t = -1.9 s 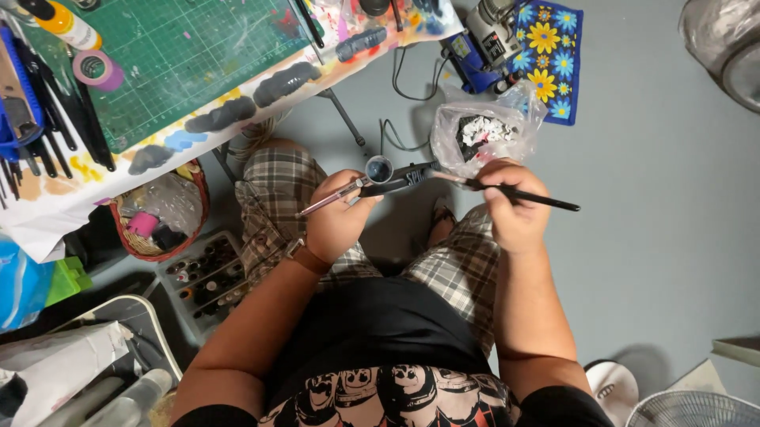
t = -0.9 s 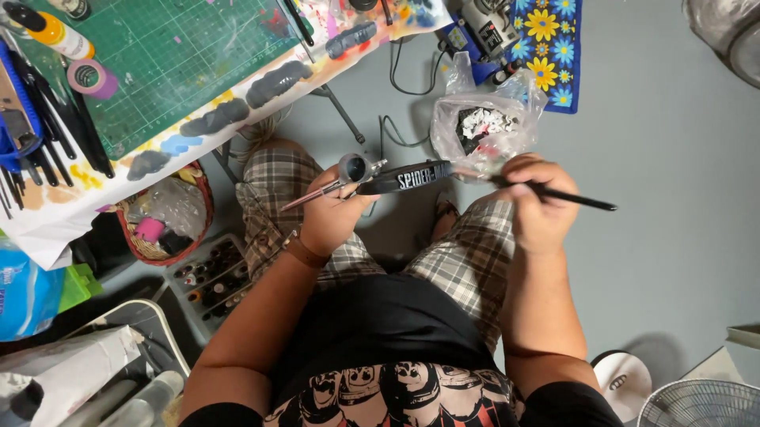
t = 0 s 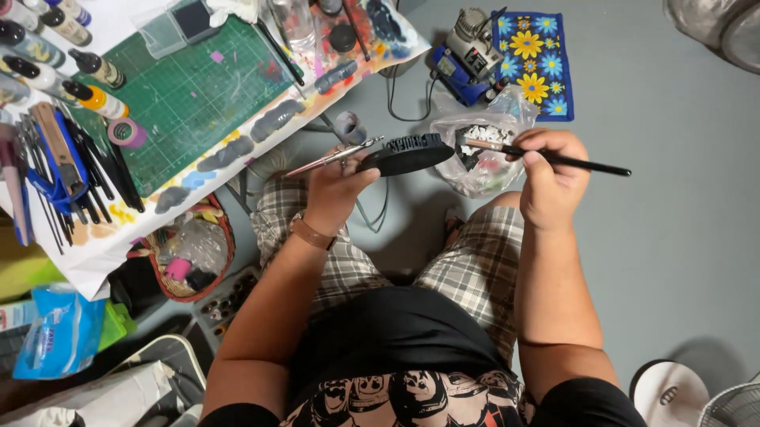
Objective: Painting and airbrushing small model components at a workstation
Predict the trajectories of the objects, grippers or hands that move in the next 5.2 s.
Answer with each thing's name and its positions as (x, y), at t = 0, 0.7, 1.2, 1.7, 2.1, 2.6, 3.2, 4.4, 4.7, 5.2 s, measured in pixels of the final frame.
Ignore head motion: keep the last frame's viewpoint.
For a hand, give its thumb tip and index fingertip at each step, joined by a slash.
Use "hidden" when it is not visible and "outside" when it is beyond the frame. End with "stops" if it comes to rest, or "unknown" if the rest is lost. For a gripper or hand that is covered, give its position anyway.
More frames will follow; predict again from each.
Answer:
silver airbrush with pink handle: (338, 154) (354, 158) (357, 158) (350, 163) (348, 162) (345, 178) (347, 196) (272, 221) (247, 246) (241, 258)
black-handled paintbrush: (544, 157) (508, 140) (513, 136) (526, 142) (525, 145) (537, 149) (526, 152) (399, 148) (323, 90) (201, 66)
oval stone-pattern model base: (407, 155) (417, 161) (419, 161) (413, 162) (412, 161) (406, 169) (399, 172) (360, 178) (288, 106) (198, 72)
left hand: (377, 169)/(364, 157) (394, 173)/(380, 160) (393, 175)/(383, 162) (389, 176)/(380, 164) (387, 176)/(376, 164) (379, 185)/(368, 172) (373, 190)/(361, 190) (311, 203)/(294, 200) (257, 228)/(262, 220) (247, 243)/(251, 238)
right hand: (526, 152)/(529, 149) (481, 142)/(481, 142) (486, 137)/(483, 136) (500, 145)/(499, 144) (502, 147)/(501, 146) (519, 146)/(518, 141) (512, 151)/(511, 143) (376, 180)/(373, 169) (301, 123)/(294, 109) (200, 95)/(197, 82)

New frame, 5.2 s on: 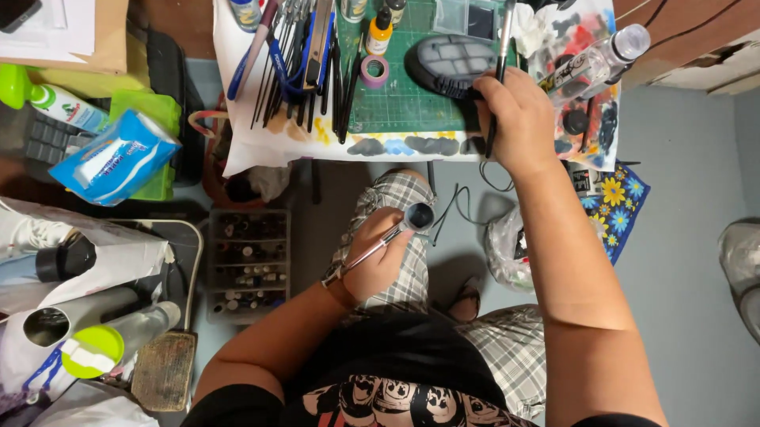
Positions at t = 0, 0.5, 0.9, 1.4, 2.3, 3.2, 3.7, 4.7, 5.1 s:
silver airbrush with pink handle: (389, 236) (417, 240) (421, 229) (434, 235) (421, 227) (490, 265) (482, 270) (471, 263) (469, 265)
black-handled paintbrush: (500, 77) (519, 108) (566, 179) (486, 73) hidden (549, 293) (560, 287) (571, 292) (564, 303)
white paint dropper bottle: (354, 7) (354, 7) (354, 7) (354, 7) (432, 6) (498, 273) (495, 277) (503, 275) (499, 271)
small black bottle cap: outside outside outside outside hidden hidden hidden (539, 293) (539, 290)
left hand: (406, 229)/(408, 226) (429, 227)/(432, 223) (439, 226)/(435, 225) (451, 236)/(445, 240) (442, 223)/(425, 235) (514, 300)/(504, 271) (506, 297)/(503, 265) (507, 283)/(504, 269) (504, 283)/(501, 263)
right hand: (477, 96)/(479, 83) (488, 127)/(489, 112) (533, 192)/(522, 177) (440, 70)/(448, 52) outside (522, 275)/(538, 276) (515, 281)/(532, 277) (535, 296)/(539, 280) (535, 298)/(543, 286)

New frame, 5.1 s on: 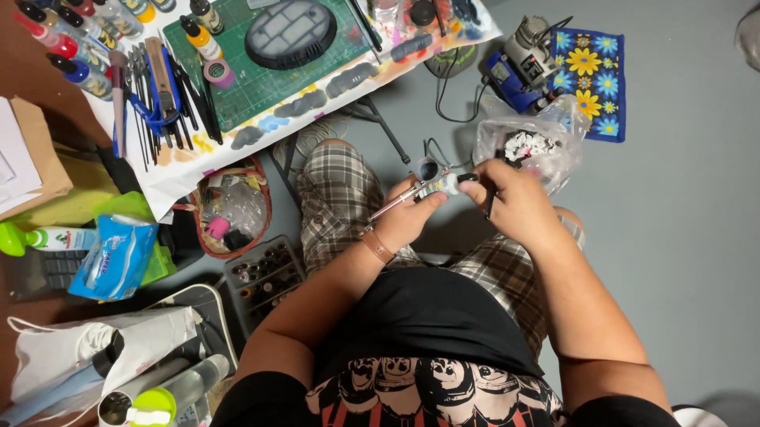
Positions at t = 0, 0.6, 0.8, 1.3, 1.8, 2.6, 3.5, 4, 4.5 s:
silver airbrush with pink handle: (410, 193) (410, 192) (409, 190) (404, 192) (409, 189) (388, 189) (400, 179) (431, 177) (433, 173)
black-handled paintbrush: (494, 178) (487, 170) (489, 169) (509, 160) (487, 172) outside (461, 164) (476, 177) (530, 127)
white paint dropper bottle: (439, 185) (438, 184) (438, 182) (437, 183) (439, 176) (411, 169) (426, 155) (466, 158) (491, 135)
small black bottle cap: (467, 179) (467, 177) (469, 176) (484, 171) (468, 177) outside (448, 6) stops
left hand: (447, 193)/(438, 177) (445, 192)/(436, 174) (443, 190)/(436, 172) (443, 191)/(435, 176) (439, 188)/(430, 161) (412, 187)/(404, 165) (426, 174)/(418, 154) (443, 167)/(447, 147) (442, 169)/(442, 163)
right hand: (465, 188)/(470, 174) (459, 185)/(461, 168) (459, 185)/(465, 167) (473, 175)/(479, 162) (463, 183)/(465, 181) (490, 15)/outside (424, 183)/(445, 143) (451, 171)/(467, 152) (491, 149)/(489, 133)

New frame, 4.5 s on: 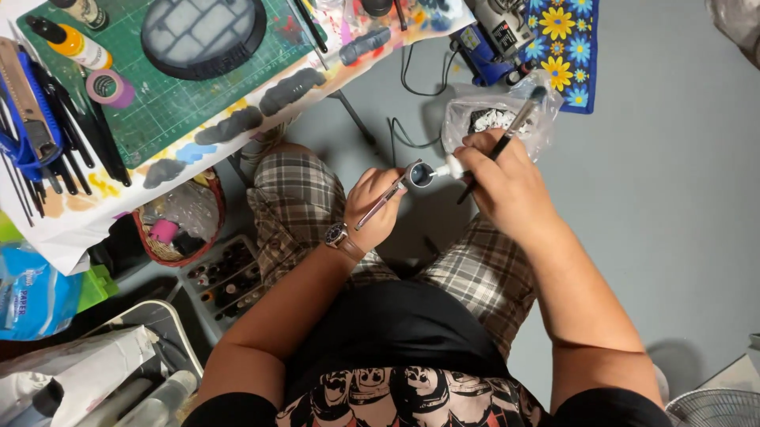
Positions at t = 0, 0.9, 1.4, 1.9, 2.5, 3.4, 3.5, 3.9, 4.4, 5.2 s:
silver airbrush with pink handle: (394, 190) (395, 192) (394, 191) (394, 190) (390, 187) (369, 169) (370, 170) (369, 175) (376, 178) (377, 179)
black-handled paintbrush: (501, 145) (474, 145) (475, 143) (477, 141) (468, 141) outside outside (538, 137) (435, 173) (437, 170)
white paint dropper bottle: (457, 164) (448, 165) (449, 163) (449, 161) (433, 161) outside outside outside stops
left hand: (404, 186)/(403, 177) (402, 186)/(403, 180) (402, 187)/(402, 181) (402, 186)/(402, 180) (399, 185)/(398, 178) (376, 168)/(366, 175) (378, 169)/(368, 175) (377, 171)/(365, 179) (386, 173)/(376, 179) (386, 171)/(377, 179)
right hand: (457, 166)/(455, 152) (451, 160)/(446, 156) (446, 161)/(445, 154) (447, 158)/(446, 152) (428, 176)/(437, 148) outside outside (514, 136)/(513, 126) (419, 168)/(422, 168) (420, 164)/(423, 169)

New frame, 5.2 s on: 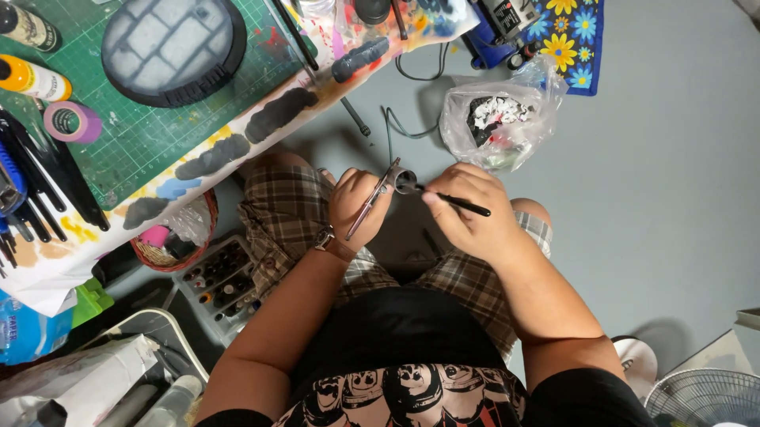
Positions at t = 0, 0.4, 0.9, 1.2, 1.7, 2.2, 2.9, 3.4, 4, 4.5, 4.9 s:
silver airbrush with pink handle: (378, 192) (379, 192) (379, 192) (379, 191) (380, 187) (381, 186) (374, 182) (374, 179) (366, 176) (362, 177) (359, 179)
black-handled paintbrush: (445, 198) (447, 200) (444, 199) (439, 203) (477, 158) (446, 189) (500, 139) (445, 124) outside outside outside
left hand: (387, 183)/(377, 191) (388, 183)/(378, 192) (389, 184)/(378, 193) (390, 182)/(379, 191) (390, 183)/(377, 190) (389, 187)/(376, 190) (383, 182)/(374, 191) (383, 178)/(369, 194) (377, 172)/(357, 194) (370, 173)/(359, 193) (369, 175)/(358, 195)
right hand: (427, 192)/(430, 195) (423, 193)/(425, 193) (426, 194)/(428, 195) (422, 196)/(424, 199) (484, 147)/(482, 156) (430, 186)/(426, 185) (495, 140)/(497, 131) (434, 125)/(435, 116) outside outside outside

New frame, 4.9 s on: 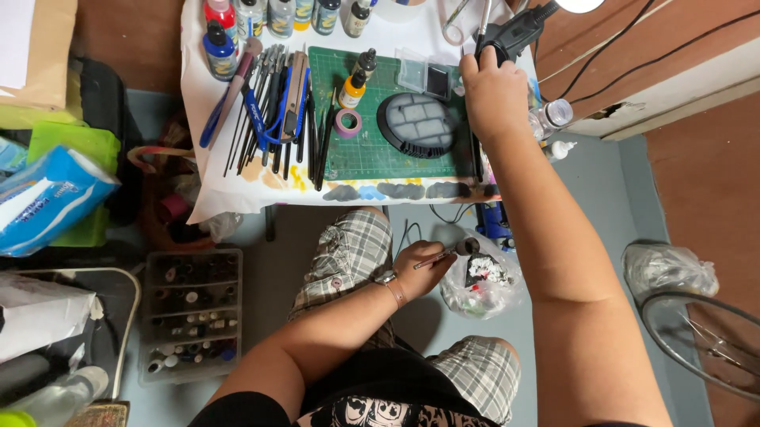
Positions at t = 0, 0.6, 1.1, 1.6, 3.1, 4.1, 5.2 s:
silver airbrush with pink handle: (443, 255) (442, 255) (441, 254) (422, 257) (350, 186) (336, 177) (342, 161)
black-handled paintbrush: (481, 42) (477, 40) (471, 44) (528, 104) (460, 167) (421, 163) (442, 171)
crumpled white tissue: hidden hidden hidden (462, 132) (406, 206) (382, 169) (386, 168)
left hand: (453, 256)/(434, 266) (452, 255)/(432, 266) (453, 254)/(432, 264) (437, 257)/(424, 259) (383, 192)/(375, 195) (349, 159)/(349, 167) (360, 166)/(357, 157)
right hand: (484, 88)/(475, 67) (482, 91)/(471, 71) (479, 96)/(466, 75) (490, 137)/(506, 113) (418, 203)/(445, 177) (394, 178)/(405, 162) (429, 167)/(429, 163)

